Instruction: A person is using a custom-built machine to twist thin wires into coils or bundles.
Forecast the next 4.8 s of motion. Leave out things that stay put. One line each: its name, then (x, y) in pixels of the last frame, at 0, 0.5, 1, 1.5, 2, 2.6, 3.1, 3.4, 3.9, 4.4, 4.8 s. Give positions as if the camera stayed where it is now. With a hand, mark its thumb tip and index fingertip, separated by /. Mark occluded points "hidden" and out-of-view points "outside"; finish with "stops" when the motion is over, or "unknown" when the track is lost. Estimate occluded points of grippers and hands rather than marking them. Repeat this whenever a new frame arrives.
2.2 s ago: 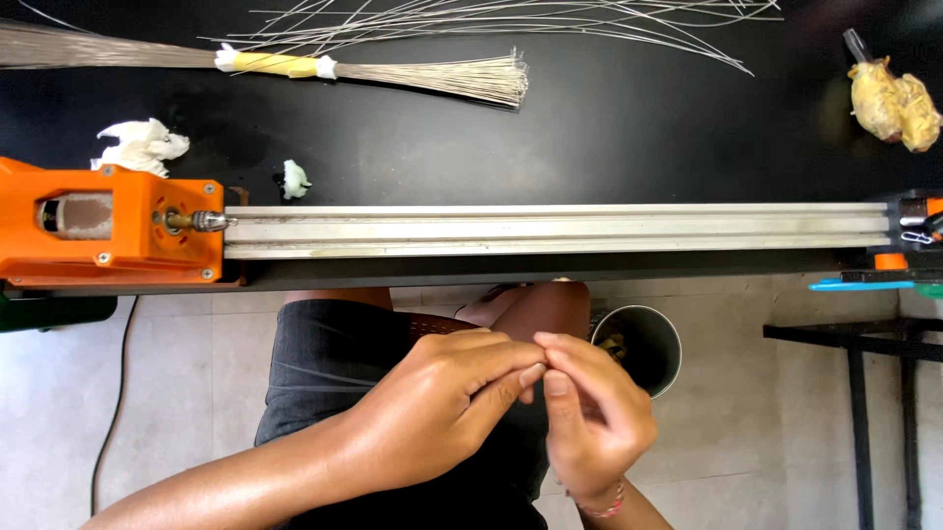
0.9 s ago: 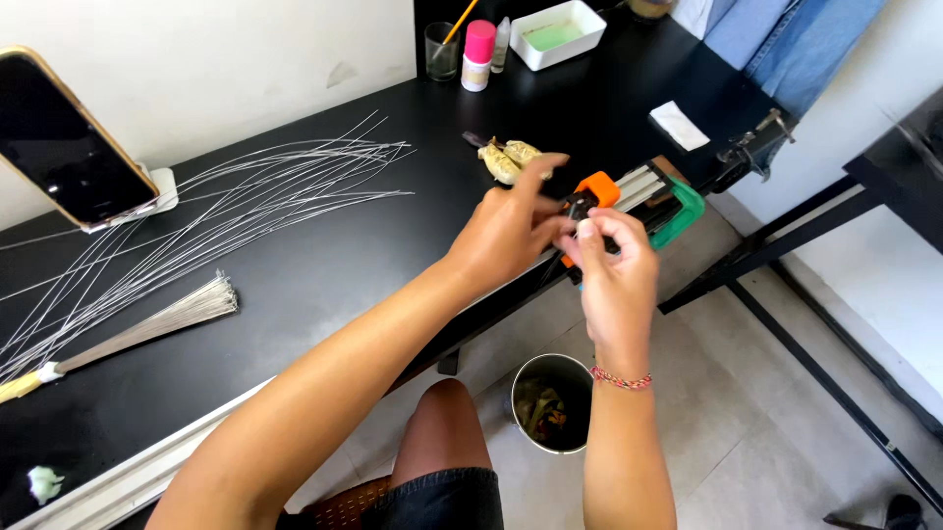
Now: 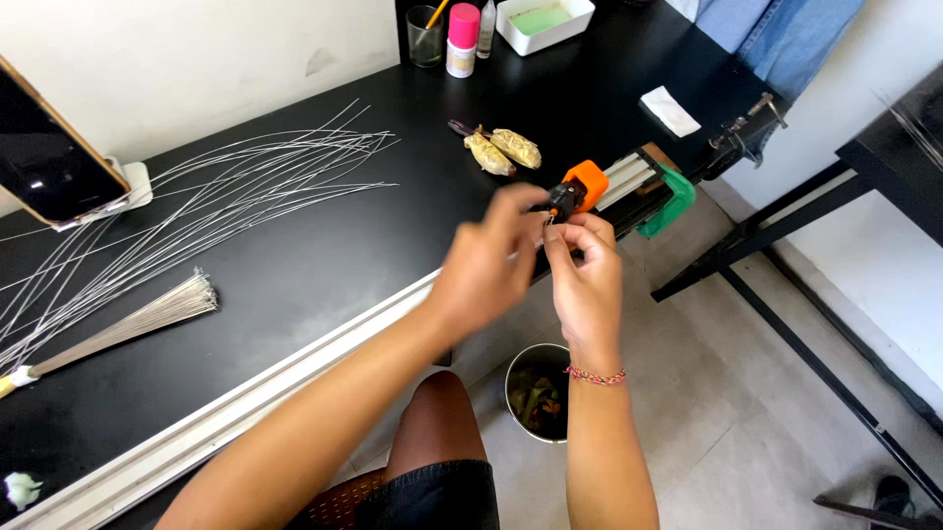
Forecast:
pliers with yellow taped handles: (495, 147) (495, 147) (495, 147) (495, 147) (505, 147) (547, 264) (533, 241) (521, 247) (503, 253) (503, 244) (482, 241)
thin wire strand: (548, 224) (519, 254) (490, 284) (500, 284) (497, 287) (487, 298) (480, 307) (475, 312) (462, 327) (463, 330) hidden
left hand: (532, 242)/(546, 195) (530, 226)/(554, 177) (524, 221)/(563, 208) (537, 152)/(520, 135) (507, 178)/(483, 142) (532, 245)/(554, 275) (536, 238)/(546, 271) (533, 250)/(540, 270) (507, 250)/(520, 275) (502, 240)/(514, 270) (507, 233)/(497, 243)
right hand: (549, 229)/(545, 233) (544, 208)/(545, 207) (557, 214)/(553, 215) (560, 198)/(565, 207) (557, 198)/(558, 198) (560, 197)/(557, 197) (551, 200)/(552, 199) (549, 204)/(549, 205) (525, 242)/(518, 223) (522, 213)/(537, 217) (550, 225)/(545, 232)

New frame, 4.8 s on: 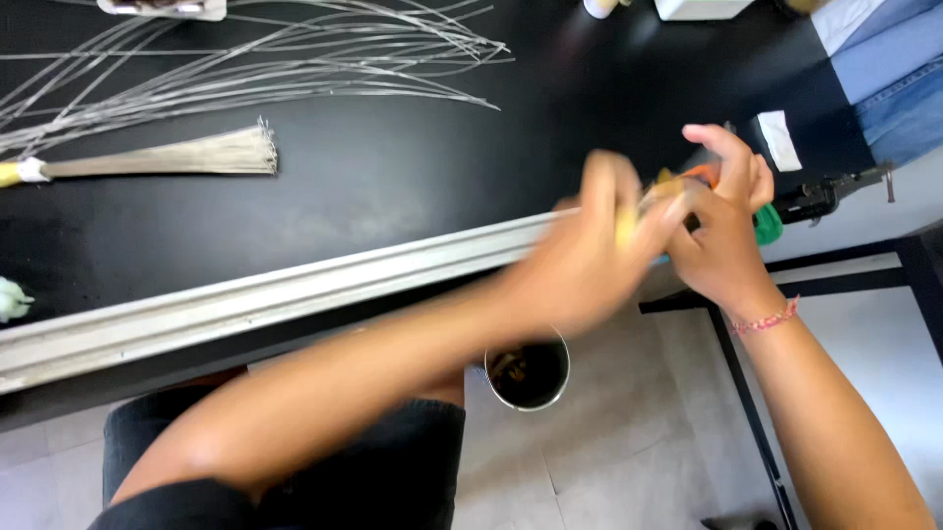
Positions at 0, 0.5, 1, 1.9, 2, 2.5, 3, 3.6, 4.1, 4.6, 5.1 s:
pliers with yellow taped handles: (641, 206) (629, 185) (463, 261) hidden hidden hidden hidden hidden outside outside outside
left hand: (677, 208)/(630, 212) (618, 214)/(623, 195) (536, 272)/(561, 277) outside outside outside outside outside outside outside outside
right hand: (660, 210)/(650, 215) (650, 200)/(652, 210) (668, 199)/(651, 147) outside outside outside outside outside outside outside outside

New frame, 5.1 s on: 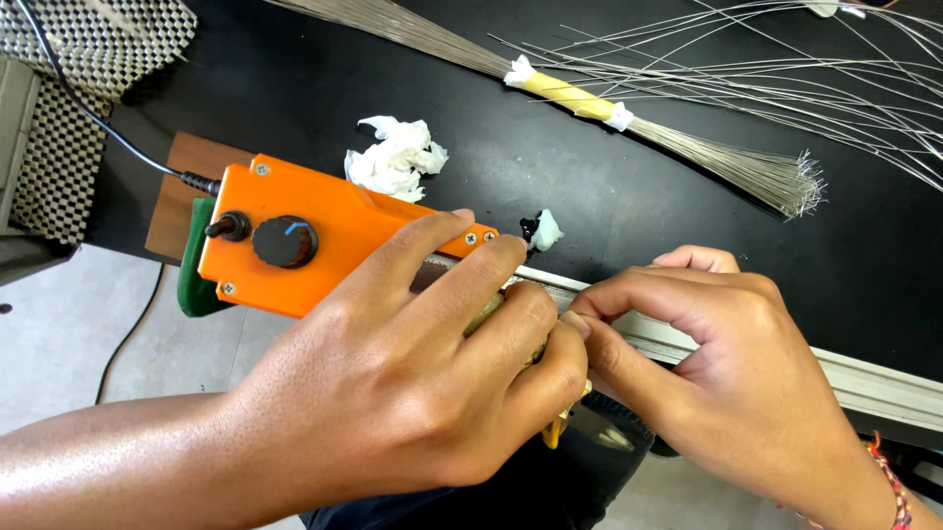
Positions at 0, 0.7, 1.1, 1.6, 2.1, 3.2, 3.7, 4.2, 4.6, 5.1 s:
pliers with yellow taped handles: (557, 417) (530, 342) (559, 460) (502, 433) (509, 408) (523, 404) (521, 420) (515, 435) (522, 415) (573, 406)
left hand: (566, 331)/(536, 335) (567, 359)/(534, 377) (516, 330)/(515, 382) (533, 306)/(586, 361) (505, 300)/(581, 363) (547, 319)/(599, 346) (549, 320)/(546, 363) (516, 313)/(515, 372) (530, 304)/(533, 365) (527, 306)/(515, 358)
right hand: (575, 325)/(575, 341) (606, 335)/(607, 261) (348, 231)/(378, 199) (486, 409)/(498, 358) (488, 420)/(491, 332) (530, 338)/(511, 356) (507, 455)/(504, 328) (535, 366)/(498, 335) (534, 339)/(510, 368) (560, 346)/(560, 298)

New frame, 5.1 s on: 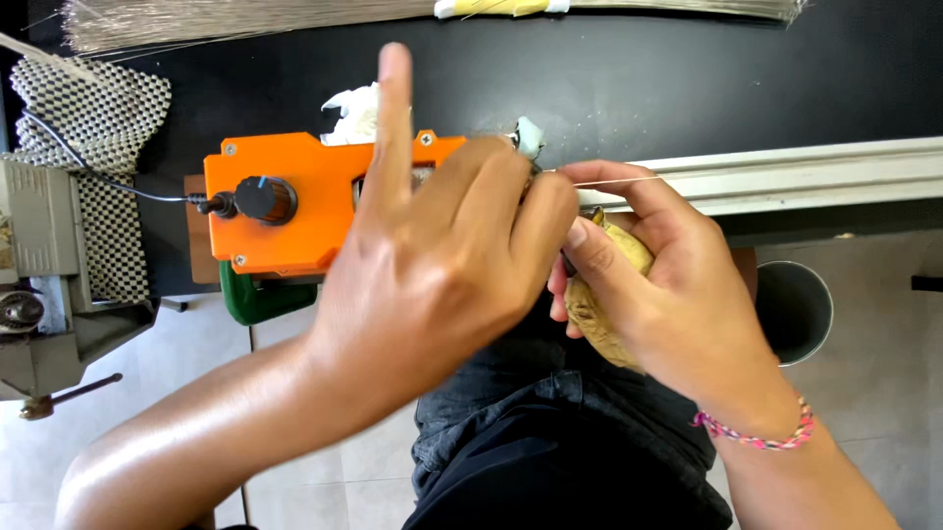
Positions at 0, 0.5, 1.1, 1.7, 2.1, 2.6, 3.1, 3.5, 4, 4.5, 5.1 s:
pliers with yellow taped handles: (601, 280) (582, 282) (563, 301) (556, 300) (547, 290) (570, 326) (595, 294) (585, 264) (803, 385) outside hidden
thin wire strand: (604, 181) (577, 187) (551, 183) (536, 188) (545, 185) hidden hidden hidden hidden hidden hidden
left hand: (494, 175)/(508, 235) (530, 205)/(539, 164) (511, 201)/(518, 176) (448, 168)/(459, 215) (453, 197)/(451, 237) (494, 216)/(458, 223) (472, 207)/(470, 228) (469, 196)/(467, 218) (558, 450)/(595, 411) (647, 445)/(668, 391) (140, 131)/(9, 21)
right hand: (562, 223)/(554, 187) (554, 235)/(524, 189) (561, 271)/(529, 234) (566, 263)/(529, 228) (548, 237)/(527, 240) (568, 296)/(560, 267) (571, 284)/(593, 256) (555, 262)/(590, 230) (816, 355)/(806, 316) outside unknown

